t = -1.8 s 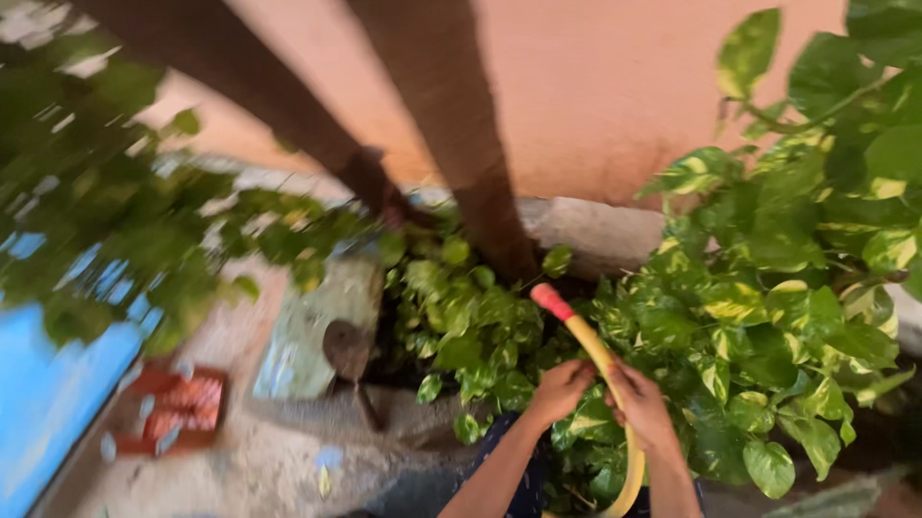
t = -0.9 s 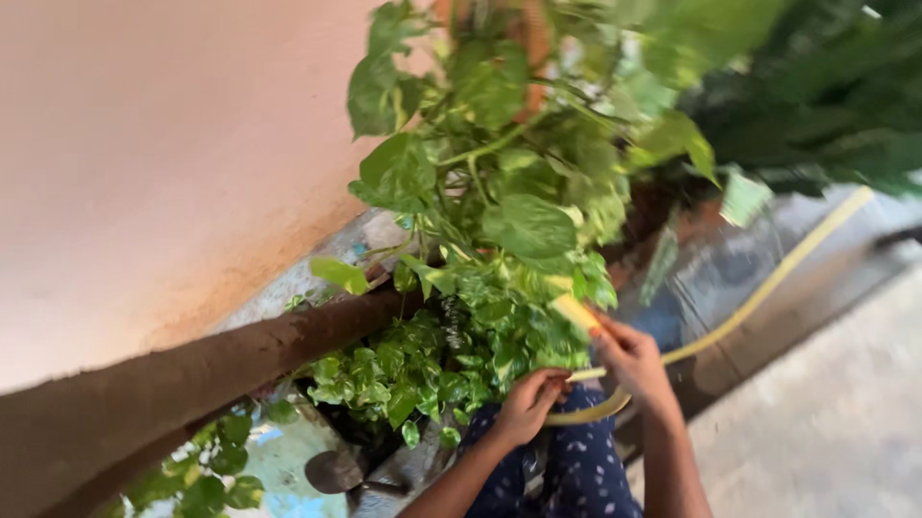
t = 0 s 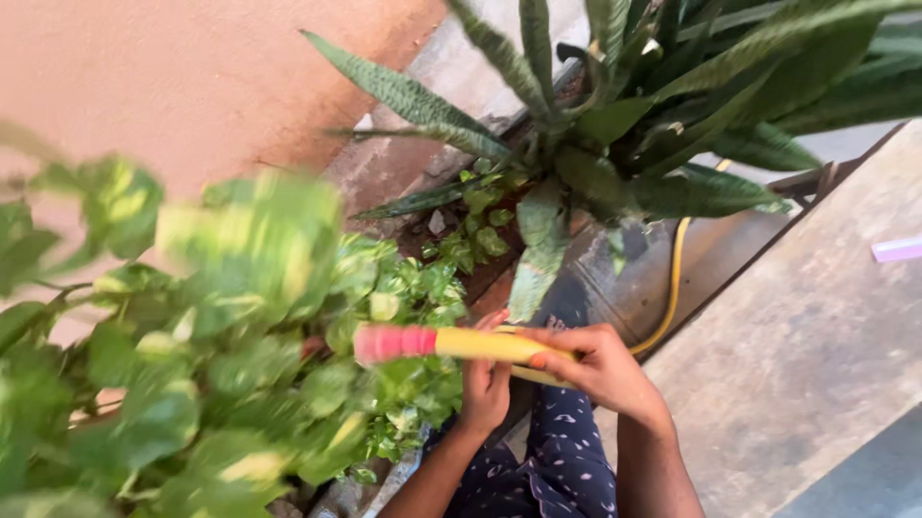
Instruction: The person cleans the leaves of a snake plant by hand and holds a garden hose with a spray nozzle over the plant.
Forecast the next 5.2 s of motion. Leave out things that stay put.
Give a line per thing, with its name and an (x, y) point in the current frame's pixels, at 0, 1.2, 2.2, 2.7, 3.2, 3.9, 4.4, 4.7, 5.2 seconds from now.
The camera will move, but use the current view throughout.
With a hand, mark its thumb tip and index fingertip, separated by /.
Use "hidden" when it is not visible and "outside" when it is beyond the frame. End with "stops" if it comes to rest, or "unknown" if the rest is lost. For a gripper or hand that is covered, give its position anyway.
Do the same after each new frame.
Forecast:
yellow garden hose with pink nozzle: (464, 342) outside (708, 4) outside outside outside outside outside outside
left hand: (509, 350)/(503, 321) (585, 152)/(591, 137) (775, 162)/(745, 167) outside outside outside outside outside outside
right hand: (536, 357)/(526, 334) (675, 49)/outside outside outside outside outside outside outside outside

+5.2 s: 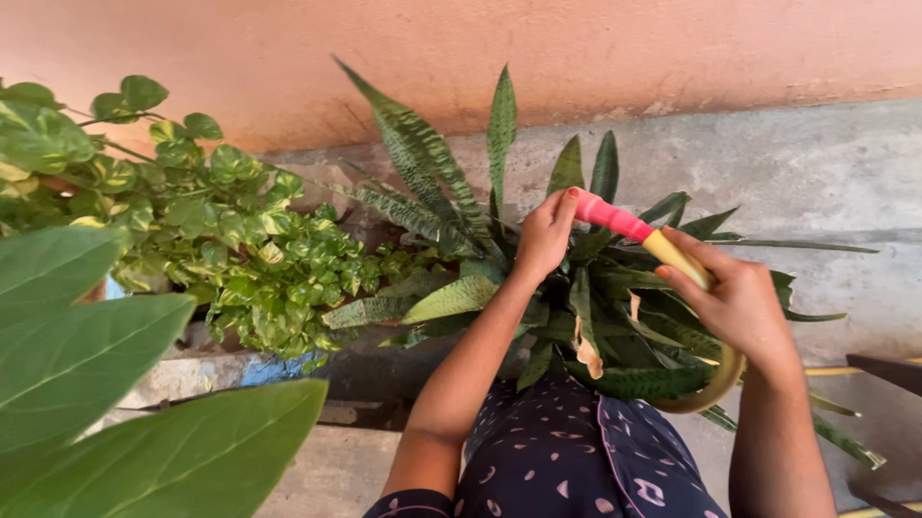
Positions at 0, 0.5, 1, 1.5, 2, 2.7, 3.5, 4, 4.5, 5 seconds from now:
yellow garden hose with pink nozzle: (663, 249) (622, 250) (631, 241) (612, 216) (549, 199) (498, 162) (420, 147) (538, 151) (665, 289) (676, 280)
left hand: (572, 194)/(582, 199) (608, 218)/(607, 210) (599, 215)/(609, 207) (577, 211)/(579, 190) (513, 183)/(518, 166) (437, 193)/(437, 175) (426, 207)/(425, 182) (517, 194)/(510, 173) (621, 189)/(655, 161) (666, 195)/(693, 169)
right hand: (664, 272)/(673, 231) (599, 251)/(619, 195) (606, 243)/(621, 200) (595, 217)/(608, 177) (531, 205)/(537, 159) (480, 174)/(485, 130) (404, 160)/(398, 114) (522, 162)/(530, 122) (621, 211)/(648, 173) (663, 312)/(655, 294)

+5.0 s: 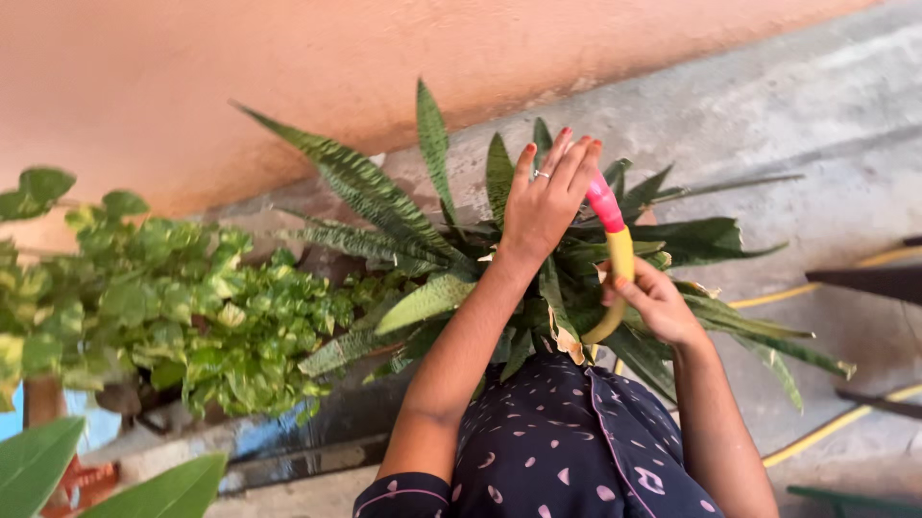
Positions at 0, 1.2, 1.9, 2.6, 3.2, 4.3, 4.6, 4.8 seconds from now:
yellow garden hose with pink nozzle: (619, 249) (682, 277) (661, 255) (645, 243) (669, 247) (671, 250) (664, 249) (660, 250)
dry tan leaf tip: (568, 342) hidden hidden (546, 170) (559, 215) (555, 220) (547, 222) (539, 210)
left hand: (580, 176)/(594, 146) (561, 231)/(562, 222) (554, 204)/(546, 202) (539, 180)/(533, 179) (554, 213)/(555, 199) (559, 219)/(552, 221) (548, 216)/(537, 223) (537, 206)/(529, 212)
right hand: (616, 281)/(605, 267) (678, 296)/(691, 253) (658, 275)/(673, 230) (639, 261)/(655, 216) (664, 270)/(682, 222) (663, 270)/(681, 224) (657, 269)/(673, 222) (652, 270)/(667, 223)

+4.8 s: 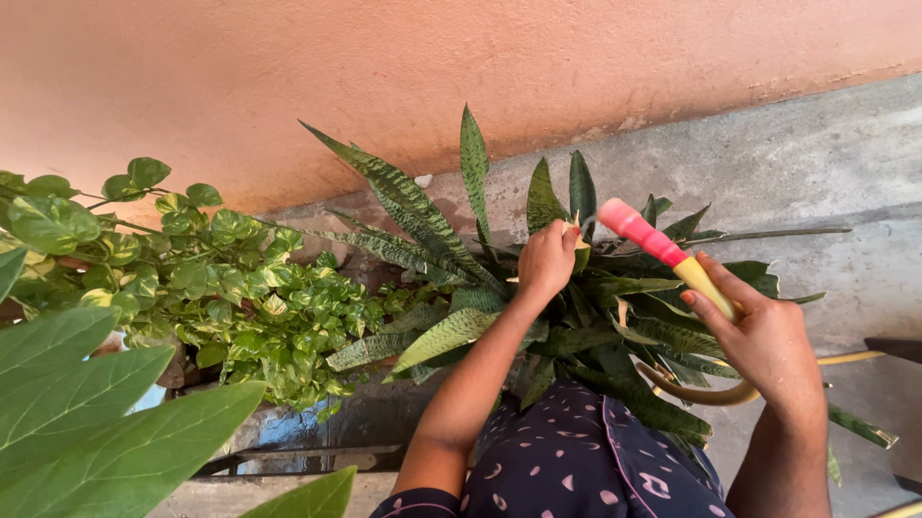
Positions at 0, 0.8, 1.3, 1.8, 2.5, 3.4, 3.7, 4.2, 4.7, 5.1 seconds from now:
yellow garden hose with pink nozzle: (697, 279) (687, 276) (706, 272) (684, 278) (693, 277) (683, 284) (686, 284) (688, 282) (683, 287) (679, 290)
dry tan leaf tip: (578, 233) (591, 212) (584, 249) (583, 242) (580, 252) (565, 213) (554, 216) hidden hidden hidden
left hand: (576, 228)/(568, 235) (587, 210)/(587, 211) (593, 251)/(593, 221) (585, 234)/(587, 226) (578, 246)/(588, 226) (578, 220)/(577, 211) (572, 225)/(574, 220) (573, 240)/(580, 238) (593, 246)/(584, 249) (592, 260)/(586, 265)
right hand: (688, 298)/(706, 253) (681, 296)/(698, 253) (693, 290)/(714, 246) (676, 298)/(693, 256) (682, 296)/(698, 255) (674, 303)/(692, 261) (678, 302)/(694, 261) (679, 300)/(694, 259) (672, 304)/(689, 266) (667, 305)/(683, 267)

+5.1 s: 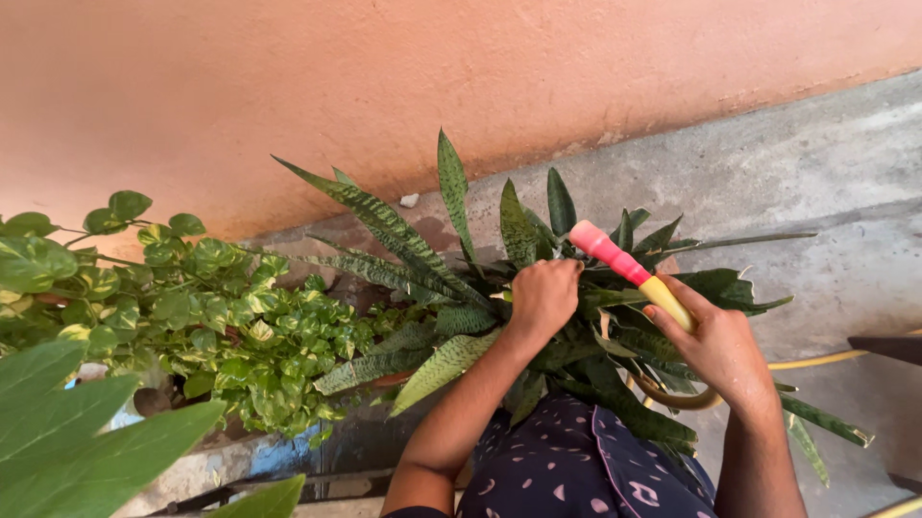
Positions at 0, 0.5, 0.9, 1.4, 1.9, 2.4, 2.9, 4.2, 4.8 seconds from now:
yellow garden hose with pink nozzle: (661, 296) (656, 296) (655, 296) (654, 293) (647, 297) (646, 300) (646, 301) (653, 297) (687, 284)
dry tan leaf tip: hidden (552, 265) (540, 258) (533, 298) (522, 336) (531, 362) stops
left hand: (577, 269)/(572, 274) (563, 269)/(555, 265) (565, 272)/(555, 263) (556, 308)/(529, 273) (565, 331)/(542, 365) (549, 323)/(533, 332) (538, 313)/(546, 312) (557, 291)/(544, 261) (557, 424)/(593, 379)
right hand: (650, 311)/(665, 274) (646, 311)/(659, 272) (642, 308)/(656, 268) (642, 308)/(654, 267) (637, 313)/(648, 274) (637, 314)/(647, 273) (637, 317)/(647, 276) (642, 314)/(653, 276) (684, 295)/(703, 254)

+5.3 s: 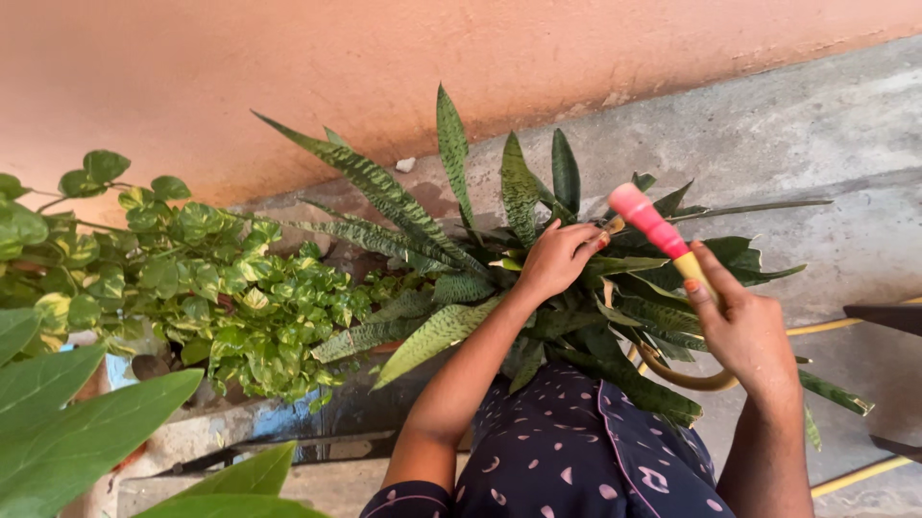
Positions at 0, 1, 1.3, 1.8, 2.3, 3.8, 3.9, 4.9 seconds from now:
yellow garden hose with pink nozzle: (690, 269) (686, 276) (683, 274) (675, 276) (685, 282) (723, 294) (724, 293) (719, 300)
dry tan leaf tip: (611, 226) (612, 215) (585, 229) (541, 216) hidden hidden hidden (608, 248)
left hand: (600, 241)/(601, 238) (579, 229)/(570, 232) (557, 235)/(549, 238) (543, 209)/(520, 219) (576, 245)/(547, 242) (607, 280)/(605, 276) (606, 278)/(599, 275) (590, 266)/(576, 272)
right hand: (688, 283)/(701, 242) (682, 291)/(696, 243) (680, 289)/(694, 243) (670, 290)/(686, 243) (680, 295)/(694, 251) (715, 304)/(734, 266) (716, 302)/(735, 264) (713, 307)/(721, 269)

